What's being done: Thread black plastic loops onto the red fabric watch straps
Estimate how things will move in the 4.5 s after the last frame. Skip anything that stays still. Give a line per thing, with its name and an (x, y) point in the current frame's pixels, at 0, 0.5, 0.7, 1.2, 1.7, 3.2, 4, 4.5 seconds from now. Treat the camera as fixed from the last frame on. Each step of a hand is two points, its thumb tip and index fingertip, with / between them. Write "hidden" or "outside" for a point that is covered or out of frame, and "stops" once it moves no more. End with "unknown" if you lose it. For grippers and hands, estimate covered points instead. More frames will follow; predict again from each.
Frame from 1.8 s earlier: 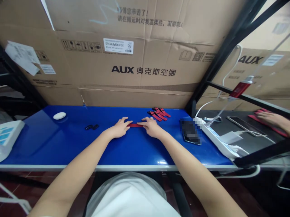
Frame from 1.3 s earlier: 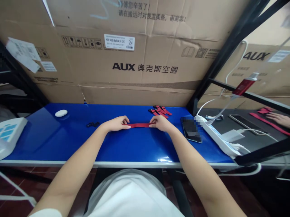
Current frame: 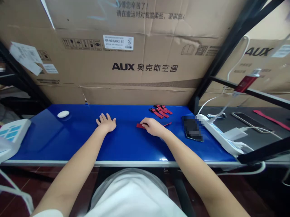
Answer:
red fabric watch strap: (141, 126) (142, 126) (142, 126) (168, 127) (167, 127) (165, 127) (166, 130) (168, 130)
black plastic loop: hidden hidden hidden hidden (122, 114) (139, 121) (140, 119) (141, 121)
black plastic loop: hidden hidden hidden hidden (117, 113) (109, 125) (109, 125) hidden
left hand: (115, 119)/(107, 114) (114, 118)/(111, 114) (113, 119)/(110, 117) (117, 119)/(115, 118) (123, 114)/(122, 111) (140, 121)/(141, 117) (140, 122)/(143, 116) (129, 117)/(132, 114)
right hand: (143, 124)/(139, 125) (143, 124)/(139, 125) (143, 124)/(140, 126) (145, 123)/(142, 122) (137, 124)/(142, 126) (139, 123)/(142, 127) (139, 119)/(142, 118) (139, 123)/(139, 121)

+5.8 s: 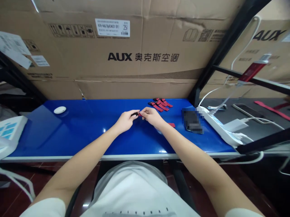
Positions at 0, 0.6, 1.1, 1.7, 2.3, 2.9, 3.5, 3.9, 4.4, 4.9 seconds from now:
red fabric watch strap: (170, 125) (169, 124) (168, 123) (142, 115) (143, 118) (139, 117) (140, 115) (142, 117) (142, 116) (140, 116)
black plastic loop: (135, 114) (137, 114) (137, 113) (138, 114) hidden hidden hidden (139, 115) (135, 114) (129, 112)
left hand: (138, 116)/(141, 111) (138, 116)/(142, 110) (140, 115)/(139, 110) (137, 114)/(138, 111) (140, 118)/(139, 115) (137, 118)/(140, 115) (139, 114)/(138, 111) (140, 116)/(139, 113) (134, 114)/(134, 111) (127, 112)/(128, 109)
right hand: (139, 112)/(141, 114) (139, 114)/(141, 115) (139, 114)/(140, 115) (140, 111)/(142, 113) (141, 112)/(143, 112) (140, 117)/(143, 117) (137, 114)/(141, 114) (142, 110)/(142, 111) (142, 120)/(141, 116) (151, 119)/(147, 112)

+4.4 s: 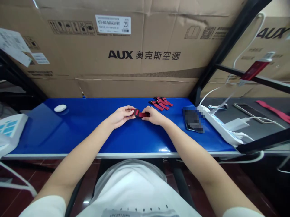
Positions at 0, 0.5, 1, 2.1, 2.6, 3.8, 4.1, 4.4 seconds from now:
black plastic loop: (135, 112) (129, 110) (131, 111) hidden hidden hidden hidden hidden
left hand: (134, 112)/(134, 109) (127, 110)/(128, 107) (132, 107)/(130, 108) (140, 111)/(138, 110) (140, 113)/(140, 110) (140, 114)/(135, 108) (139, 112)/(135, 108) (139, 111)/(135, 110)
right hand: (143, 119)/(142, 115) (152, 117)/(147, 111) (146, 114)/(144, 111) (138, 112)/(141, 112) (140, 113)/(143, 109) (138, 117)/(139, 109) (138, 116)/(140, 109) (137, 116)/(137, 111)

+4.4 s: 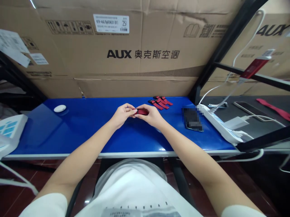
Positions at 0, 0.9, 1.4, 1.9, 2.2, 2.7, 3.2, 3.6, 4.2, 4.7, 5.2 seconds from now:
red fabric watch strap: (141, 112) (133, 112) (132, 112) (132, 112) (132, 112) (132, 112) (132, 112) (134, 116) (131, 116) stops
left hand: (138, 111)/(134, 110) (133, 119)/(135, 118) (132, 118)/(132, 110) (130, 118)/(129, 110) (130, 119)/(129, 110) (130, 118)/(129, 111) (131, 118)/(133, 112) (133, 120)/(132, 119) (137, 120)/(136, 114) stops

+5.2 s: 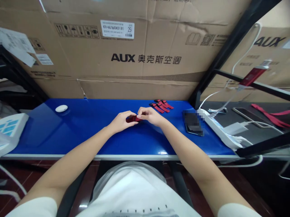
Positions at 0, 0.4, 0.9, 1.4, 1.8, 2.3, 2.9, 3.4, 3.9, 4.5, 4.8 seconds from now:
red fabric watch strap: (133, 119) (138, 112) (151, 110) (120, 117) (113, 110) (117, 107) stops
red fabric watch strap: (158, 108) hidden hidden hidden (150, 107) (145, 110) (134, 113) (136, 113) (140, 108) (143, 106) (139, 114)
left hand: (138, 123)/(137, 118) (137, 119)/(136, 113) (134, 116)/(134, 121) (127, 109)/(123, 115) (113, 108)/(111, 109) (116, 107)/(111, 106) (138, 119)/(138, 114) (138, 118)/(140, 114) (141, 116)/(141, 111) (132, 106)/(131, 111) (138, 108)/(140, 117)
right hand: (137, 117)/(140, 119) (142, 110)/(143, 111) (153, 98)/(157, 100) (146, 109)/(147, 107) (150, 118)/(147, 115) (150, 110)/(144, 108) (138, 117)/(140, 113) (139, 115)/(142, 116) (145, 104)/(145, 106) (143, 102)/(147, 105) (140, 103)/(143, 107)

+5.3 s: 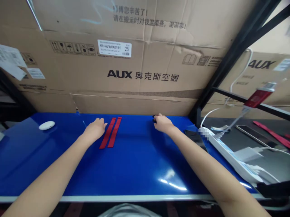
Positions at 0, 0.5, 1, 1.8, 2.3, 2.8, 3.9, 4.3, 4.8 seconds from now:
red fabric watch strap: (155, 129) (152, 132) (139, 137) (132, 137) (140, 129) (155, 127) (127, 147) (113, 133) (114, 134)
red fabric watch strap: hidden hidden (161, 121) (161, 121) (161, 121) (161, 121) (161, 121) (158, 118) (143, 129)
left hand: (107, 123)/(104, 125) (100, 121)/(99, 124) (127, 131)/(125, 127) (135, 142)/(137, 136) (136, 140)/(138, 132) (134, 139)/(133, 147) (128, 137)/(129, 142) (117, 125)/(113, 129) (102, 123)/(98, 122)
right hand: (156, 124)/(154, 122) (155, 129)/(148, 126) (140, 135)/(145, 131) (135, 137)/(139, 138) (144, 125)/(144, 127) (155, 113)/(158, 116) (129, 131)/(131, 132) (156, 125)/(157, 120) (147, 132)/(142, 124)

